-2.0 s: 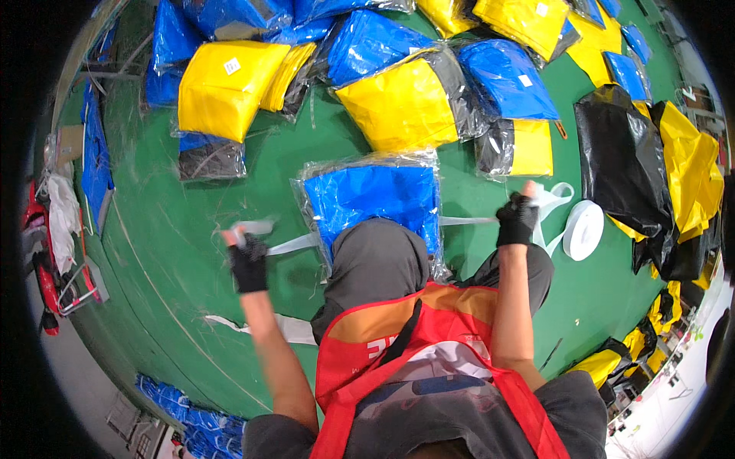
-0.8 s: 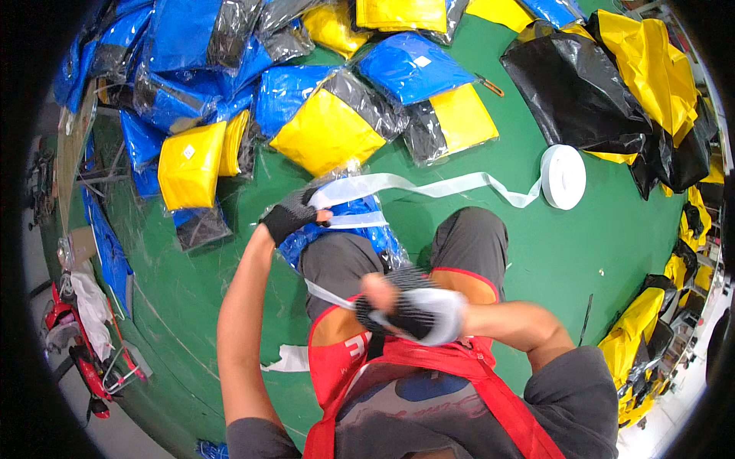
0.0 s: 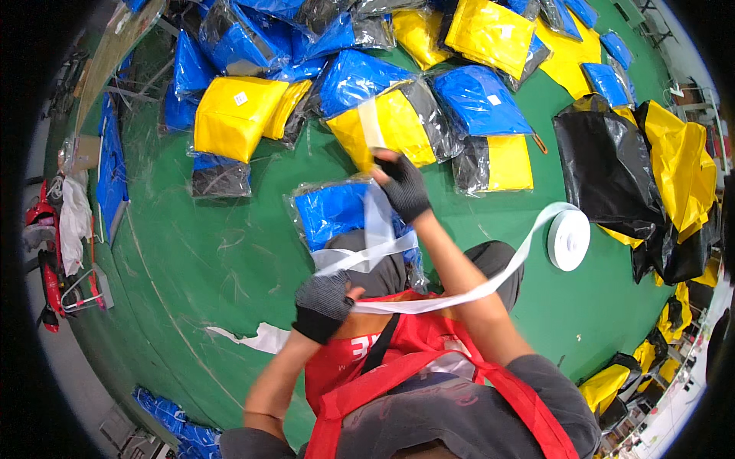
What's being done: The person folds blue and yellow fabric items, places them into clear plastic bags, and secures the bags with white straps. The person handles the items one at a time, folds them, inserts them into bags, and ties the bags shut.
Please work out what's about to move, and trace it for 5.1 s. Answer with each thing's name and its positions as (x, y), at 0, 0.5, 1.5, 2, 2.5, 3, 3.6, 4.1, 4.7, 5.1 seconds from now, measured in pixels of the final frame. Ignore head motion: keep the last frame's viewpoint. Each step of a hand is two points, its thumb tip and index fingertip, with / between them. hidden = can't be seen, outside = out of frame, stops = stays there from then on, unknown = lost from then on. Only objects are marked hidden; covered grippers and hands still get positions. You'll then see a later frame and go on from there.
stack of bagged blue fabric: (342, 216) (342, 216) (342, 216) (342, 216) (342, 216) (348, 251) (349, 249) (365, 259) (353, 254) (361, 260)
white strap: (385, 306) (472, 305) (363, 252) (339, 269) (376, 271) (409, 262) (372, 270) (402, 281) (364, 244) (377, 267)
left hand: (364, 291)/(344, 289) (360, 281)/(344, 256) (329, 271)/(327, 272) (341, 289)/(357, 299) (352, 326)/(350, 322) (383, 310)/(380, 305) (391, 319)/(384, 312) (374, 318)/(361, 310) (316, 305)/(308, 288) (337, 344)/(342, 329)
right hand: (378, 177)/(381, 162) (647, 266)/(641, 253) (430, 229)/(419, 231) (427, 203)/(406, 194) (332, 138)/(346, 144) (353, 182)/(370, 186) (364, 188)/(364, 183) (347, 186)/(362, 188) (426, 203)/(434, 227) (438, 274)/(437, 266)

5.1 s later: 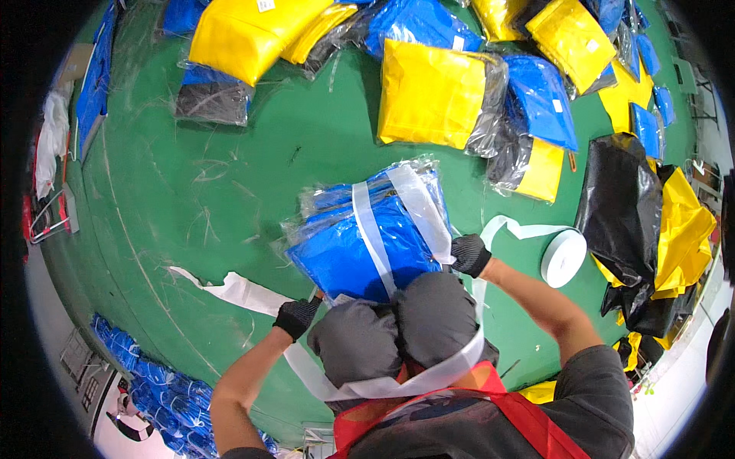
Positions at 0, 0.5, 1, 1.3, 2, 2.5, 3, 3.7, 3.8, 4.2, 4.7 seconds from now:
stack of bagged blue fabric: (367, 235) (368, 214) stops
white strap: (373, 235) (384, 308) (366, 232) (387, 263) (362, 240) (358, 288) (348, 295) (365, 279) (362, 267) (372, 313) (375, 334)
left hand: (309, 309)/(317, 293) (317, 327)/(318, 321) (277, 267)/(287, 281) (307, 303)/(310, 314) (335, 186)/(342, 178) (336, 190)/(341, 218) (348, 196)/(342, 193) (359, 192)/(347, 191) (341, 199)/(326, 188) (311, 301)/(307, 307) (329, 230)/(321, 246)
right hand: (439, 262)/(440, 253) (451, 253)/(451, 248) (454, 174)/(447, 197) (449, 205)/(449, 231) (331, 192)/(326, 195) (415, 304)/(401, 272) (371, 185)/(370, 177) (353, 198)/(352, 191) (359, 193)/(360, 187) (349, 187)/(356, 185) (366, 272)/(372, 277)

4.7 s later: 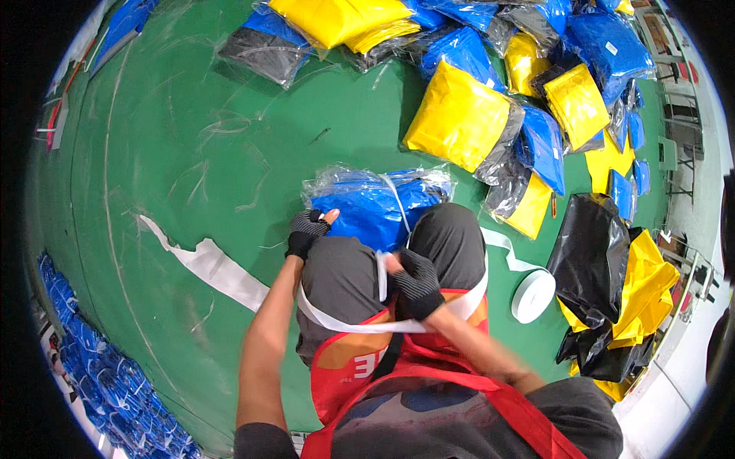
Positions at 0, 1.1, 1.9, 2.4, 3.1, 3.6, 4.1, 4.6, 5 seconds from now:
white strap: (367, 328) (364, 269) (353, 256) (355, 268) (342, 242) (324, 261) (344, 237) (370, 295) (371, 288)
left hand: (338, 214)/(321, 230) (312, 254)/(315, 269) (318, 251)/(329, 255) (306, 247)/(323, 249) (343, 245)/(342, 243) (313, 245)/(322, 238) (318, 266)/(315, 260) (317, 300)/(314, 296) (335, 250)/(327, 246)
right hand: (384, 252)/(383, 262) (311, 255)/(317, 254) (312, 256)/(311, 254) (328, 259)/(330, 252) (273, 246)/(306, 242) (325, 262)/(325, 252) (332, 246)/(342, 250) (332, 254)/(337, 251) (320, 253)/(323, 247)

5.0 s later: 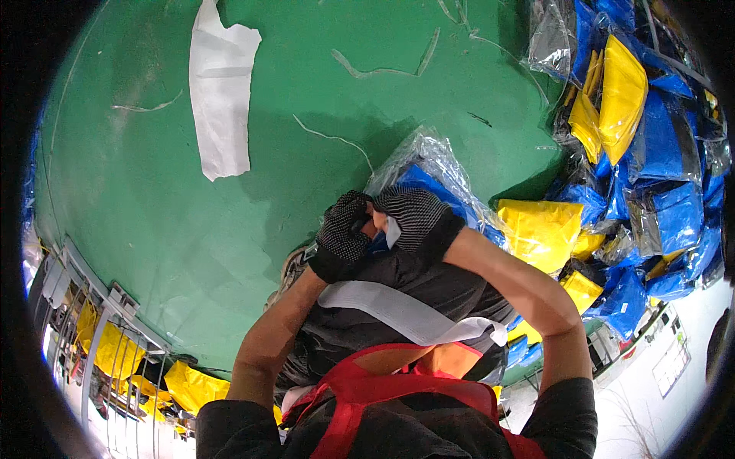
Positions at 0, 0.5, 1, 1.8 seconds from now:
white strap: (385, 302) (375, 296) (377, 288) (371, 271)
left hand: (376, 222)/(370, 207) (347, 202)/(347, 188) (342, 209)/(346, 194) (353, 186)/(350, 154)
right hand: (372, 218)/(376, 211) (376, 214)/(374, 211) (382, 225)/(382, 220) (383, 293)/(392, 272)

